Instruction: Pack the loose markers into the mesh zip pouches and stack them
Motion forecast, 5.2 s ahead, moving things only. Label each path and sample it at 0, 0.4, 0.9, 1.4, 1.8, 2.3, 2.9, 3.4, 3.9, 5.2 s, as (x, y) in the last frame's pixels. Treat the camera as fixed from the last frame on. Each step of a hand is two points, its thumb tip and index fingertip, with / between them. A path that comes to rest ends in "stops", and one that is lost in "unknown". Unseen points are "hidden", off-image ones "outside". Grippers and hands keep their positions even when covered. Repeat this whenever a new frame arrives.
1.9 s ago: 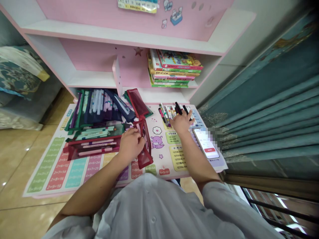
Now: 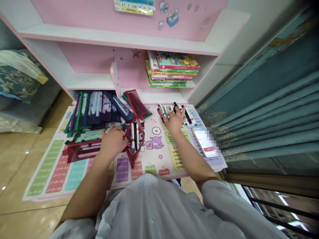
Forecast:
white marker with teal cap: hidden hidden hidden (141, 133) (135, 134) (135, 137) (135, 137) (135, 137) hidden hidden
light green marker: hidden hidden hidden hidden hidden hidden hidden (149, 121) (137, 133) hidden
right hand: (165, 117)/(166, 116) (165, 116)/(167, 115) (165, 116)/(166, 116) (149, 147)/(152, 150) (135, 148)/(138, 149) (151, 121)/(152, 123) (162, 118)/(165, 116) (156, 128)/(158, 129) (140, 141)/(142, 142) (161, 120)/(162, 118)

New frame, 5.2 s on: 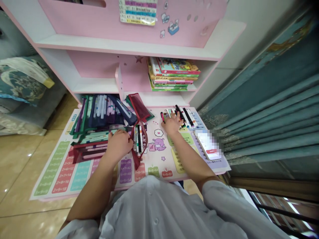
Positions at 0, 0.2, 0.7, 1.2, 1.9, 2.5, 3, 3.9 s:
pink marker: (163, 118) (157, 119) (143, 134) (140, 133) (141, 138) (141, 138) (141, 138) hidden
pale purple marker: hidden hidden (167, 119) (167, 119) (167, 119) (166, 119) (152, 128) (139, 137)
right hand: (163, 122)/(164, 121) (158, 125)/(159, 128) (145, 142)/(148, 145) (138, 139)/(141, 142) (167, 123)/(169, 121) (165, 124)/(167, 122) (153, 134)/(155, 136) (138, 142)/(142, 145)

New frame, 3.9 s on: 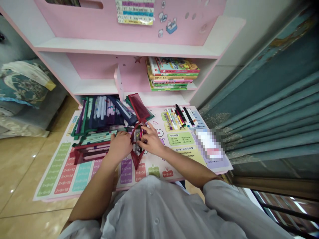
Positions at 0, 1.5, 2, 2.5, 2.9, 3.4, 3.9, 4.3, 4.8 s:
red mesh zip pouch: (138, 145) (146, 132) (149, 131) stops
left hand: (128, 140)/(131, 141) (133, 140)/(134, 141) (136, 142)/(138, 144) stops
right hand: (138, 142)/(142, 145) (153, 134)/(154, 133) (140, 144)/(141, 141) (142, 140)/(142, 143) (145, 138)/(144, 141) (146, 137)/(145, 140) (146, 137)/(146, 140) stops

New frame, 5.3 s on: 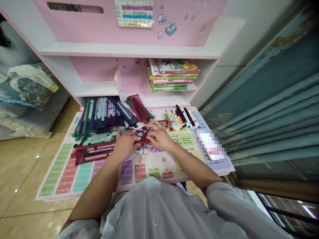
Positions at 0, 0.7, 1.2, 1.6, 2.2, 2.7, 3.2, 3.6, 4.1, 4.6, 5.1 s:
right hand: (148, 137)/(148, 140) (150, 136)/(150, 139) (150, 135)/(151, 140) (151, 134)/(152, 139) (152, 133)/(153, 138) (154, 132)/(154, 136) (155, 131)/(156, 135) (156, 130)/(156, 134) (158, 128)/(159, 132) (161, 127)/(160, 130) (163, 125)/(162, 129)

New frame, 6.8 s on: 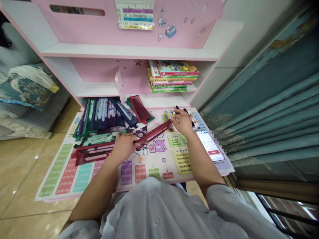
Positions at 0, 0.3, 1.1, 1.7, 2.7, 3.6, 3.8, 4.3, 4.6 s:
red mesh zip pouch: (153, 134) (152, 134) (145, 138) (109, 136) (95, 141) stops
red mesh zip pouch: (140, 109) (140, 109) (140, 109) (140, 109) (138, 110) (143, 110) (145, 115) (148, 131) (149, 131)
left hand: (137, 143)/(135, 145) (136, 143)/(134, 145) (133, 143)/(134, 146) (89, 139)/(89, 138) (134, 135)/(135, 135) (137, 138)/(138, 136) (131, 133)/(125, 124) (134, 136)/(133, 134) (135, 136)/(135, 137)
right hand: (173, 119)/(171, 121) (170, 118)/(168, 120) (161, 123)/(159, 126) (125, 128)/(125, 132) (141, 123)/(142, 116) (151, 116)/(148, 117) (164, 116)/(161, 117) (164, 125)/(163, 128) (166, 126)/(164, 125)

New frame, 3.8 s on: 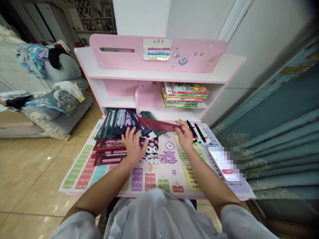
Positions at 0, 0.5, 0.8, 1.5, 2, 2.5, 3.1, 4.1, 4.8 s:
red mesh zip pouch: (159, 125) (161, 141) (161, 141) (153, 142) (153, 144) (155, 145) (155, 145) (154, 145) (158, 149)
left hand: (146, 140)/(141, 132) (149, 143)/(147, 141) (149, 143)/(149, 144) (171, 149)/(168, 148) (178, 151)/(176, 154) (176, 152)/(175, 155) (177, 152)/(176, 155) (173, 150)/(172, 153) (171, 152)/(170, 156)
right hand: (176, 128)/(174, 129) (176, 135)/(175, 139) (178, 137)/(176, 137) (172, 148)/(171, 149) (175, 152)/(175, 154) (177, 154)/(177, 154) (179, 154)/(179, 155) (180, 153)/(181, 154) (182, 153)/(181, 154)

